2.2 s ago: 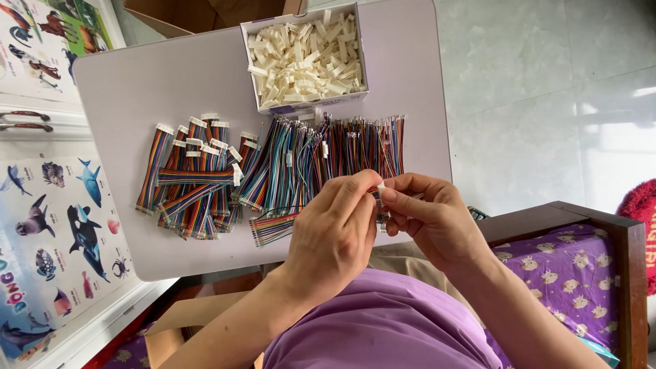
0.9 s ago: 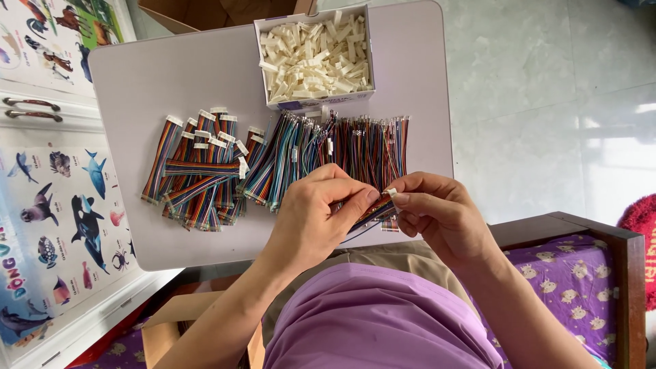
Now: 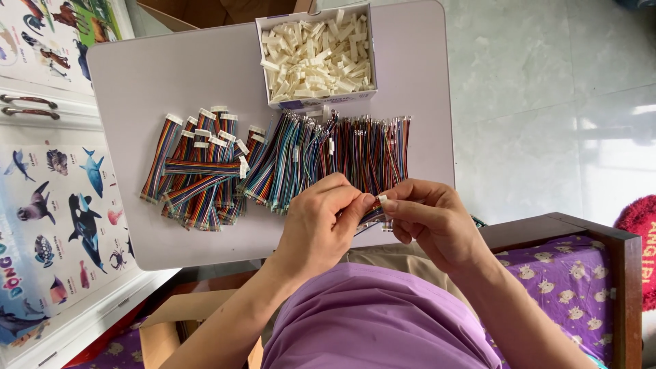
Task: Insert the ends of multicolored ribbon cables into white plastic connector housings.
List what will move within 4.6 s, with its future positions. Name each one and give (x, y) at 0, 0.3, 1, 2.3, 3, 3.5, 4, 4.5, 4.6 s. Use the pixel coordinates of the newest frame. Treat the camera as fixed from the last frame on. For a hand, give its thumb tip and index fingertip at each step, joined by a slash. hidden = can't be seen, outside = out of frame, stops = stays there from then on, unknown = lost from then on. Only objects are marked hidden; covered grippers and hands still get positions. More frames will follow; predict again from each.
rainbow ribbon cable with white connector: (367, 216) (365, 219) (196, 152) stops
rainbow ribbon cable: hidden hidden hidden (348, 170) (354, 225) (360, 243) (351, 243) (340, 240) (338, 238)
left hand: (370, 198)/(361, 205) (366, 205)/(362, 205) (325, 177)/(318, 165) (365, 191)/(376, 190) (365, 183)/(377, 176) (381, 208)/(392, 207) (374, 208)/(386, 208) (364, 196)/(382, 201) (362, 193)/(377, 198)
right hand: (393, 203)/(388, 203) (385, 203)/(379, 203) (410, 202)/(419, 205) (373, 225)/(375, 238) (408, 193)/(386, 212) (396, 175)/(377, 189) (388, 173)/(374, 188) (383, 171)/(370, 182) (384, 169)/(367, 180)

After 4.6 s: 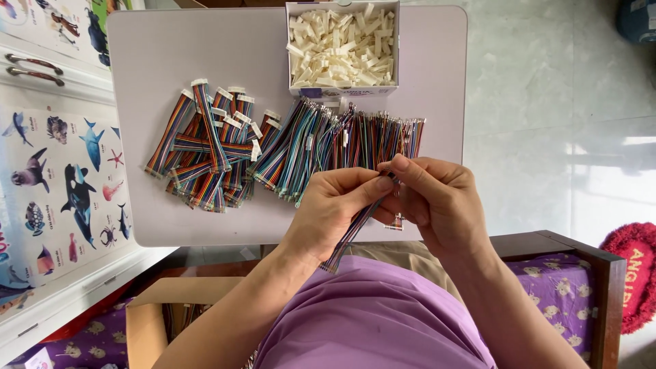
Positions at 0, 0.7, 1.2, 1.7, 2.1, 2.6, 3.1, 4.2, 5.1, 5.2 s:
rainbow ribbon cable: (354, 223) (341, 234) (347, 218) (321, 215) (322, 214) (322, 212) (328, 211) (350, 199) (356, 206) (344, 204)
white connector housing: hidden (405, 209) (388, 182) (391, 191) (390, 189) (383, 186) (380, 188) (376, 185) (394, 187) (396, 188)
left hand: (383, 181)/(396, 189) (372, 209)/(382, 210) (382, 195)/(391, 198) (375, 198)/(373, 209) (373, 200)/(370, 212) (369, 197)/(367, 204) (369, 199)/(367, 205) (370, 195)/(365, 207) (393, 206)/(381, 186) (390, 206)/(387, 195)
right hand: (407, 159)/(388, 169) (411, 187)/(394, 184) (404, 185)/(382, 179) (402, 186)/(382, 181) (404, 185)/(384, 177) (393, 186)/(379, 178) (390, 187)/(378, 179) (383, 188)/(376, 186) (405, 188)/(397, 186) (408, 189)/(400, 186)

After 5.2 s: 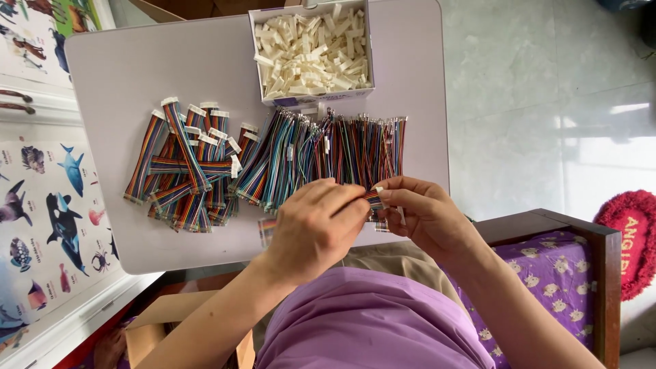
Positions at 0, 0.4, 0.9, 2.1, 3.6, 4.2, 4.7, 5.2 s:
rainbow ribbon cable: (328, 212) (289, 227) (263, 178) (177, 172) stops
white connector housing: (379, 191) (375, 195) (276, 147) (179, 122) stops
rainbow ribbon cable: hidden hidden hidden (375, 164) (340, 246) (323, 252) (313, 259) (307, 264)
left hand: (369, 216)/(364, 205) (369, 214)/(366, 206) (268, 161)/(262, 159) (389, 199)/(398, 198) (367, 214)/(376, 216) (348, 214)/(358, 217) (331, 224)/(342, 224) (327, 216)/(343, 222)
right hand: (389, 193)/(381, 190) (390, 196)/(384, 194) (377, 192)/(375, 194) (386, 221)/(372, 235) (373, 175)/(353, 198) (383, 165)/(354, 191) (363, 180)/(388, 223) (328, 183)/(321, 197)

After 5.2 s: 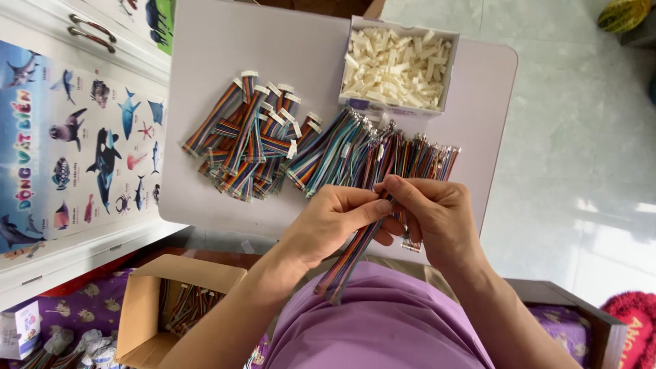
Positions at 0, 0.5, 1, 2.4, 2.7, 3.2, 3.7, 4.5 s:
rainbow ribbon cable: (354, 246) (341, 232) (336, 208) (306, 220) (307, 221) (305, 223) (298, 228) (330, 194)
white connector housing: hidden (387, 188) (371, 190) (375, 192) (373, 190) (371, 188) (359, 194) (366, 180)
left hand: (388, 207)/(398, 217) (371, 197)/(383, 197) (369, 202)/(379, 203) (356, 198)/(359, 211) (358, 201)/(357, 211) (362, 203)/(357, 212) (358, 201)/(355, 213) (355, 196)/(344, 210)
right hand: (396, 178)/(381, 191) (391, 193)/(385, 141) (388, 190)/(366, 180) (389, 185)/(375, 182) (386, 184)/(376, 181) (382, 183)/(377, 181) (362, 198)/(359, 195) (375, 183)/(369, 180)

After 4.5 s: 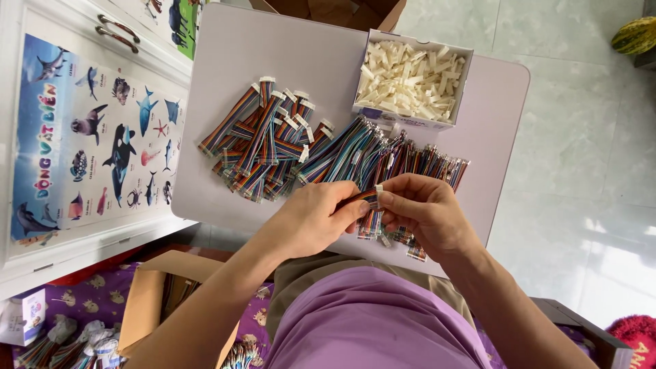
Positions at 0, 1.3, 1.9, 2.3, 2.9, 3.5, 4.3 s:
rainbow ribbon cable: (257, 135) (259, 109) (261, 118) stops
white connector housing: (278, 94) (274, 78) stops
rainbow ribbon cable: (343, 203) (266, 137) (269, 141) stops
white connector housing: (379, 192) (278, 106) stops
handful of white connector housings: hidden hidden hidden hidden (447, 63) (431, 92) (407, 235)
pile of ribbon cables with connectors: (260, 144) (256, 128) stops
pile of bare ribbon cables: (383, 170) (387, 189) (383, 192) (383, 192) (387, 195) (395, 196) (400, 174)
left hand: (368, 207)/(356, 219) (288, 166)/(240, 92) (300, 162)/(259, 101) (323, 194)/(306, 180) (332, 186)/(323, 179) (376, 229)/(352, 207) (382, 231)/(367, 209)
right hand: (387, 195)/(382, 191) (326, 193)/(324, 166) (375, 99)/(379, 95) (381, 75)/(390, 93) (474, 20)/(453, 35) (434, 47)/(422, 43) (384, 209)/(399, 230)

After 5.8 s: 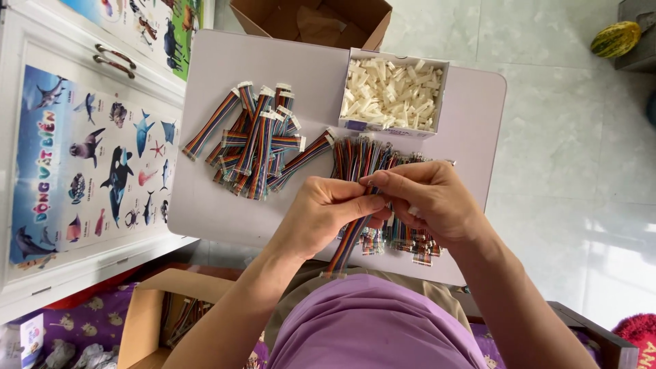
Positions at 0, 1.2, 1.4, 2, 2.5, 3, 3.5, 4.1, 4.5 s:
rainbow ribbon cable: (350, 234) (328, 233) (323, 233) (306, 231) (307, 229) stops
white connector housing: hidden (361, 194) (359, 199) (369, 212) (370, 211) (372, 212) (366, 201) (362, 213) (365, 206)
handful of white connector housings: (414, 211) (396, 207) (396, 210) (411, 209) (415, 208) (415, 209) (409, 200) (395, 208) (398, 201)
left hand: (376, 200)/(386, 203) (358, 210)/(366, 215) (358, 213)/(368, 215) (354, 217)/(352, 227) (355, 218)/(353, 228) (357, 220)/(353, 230) (360, 215)/(354, 223) (349, 213)/(348, 229) (353, 206)/(352, 216)
right hand: (384, 172)/(370, 187) (375, 193)/(354, 186) (375, 202)/(353, 193) (382, 208)/(365, 200) (381, 207)/(366, 200) (382, 208)/(366, 202) (368, 203)/(364, 198) (366, 215)/(360, 208) (368, 209)/(362, 205)

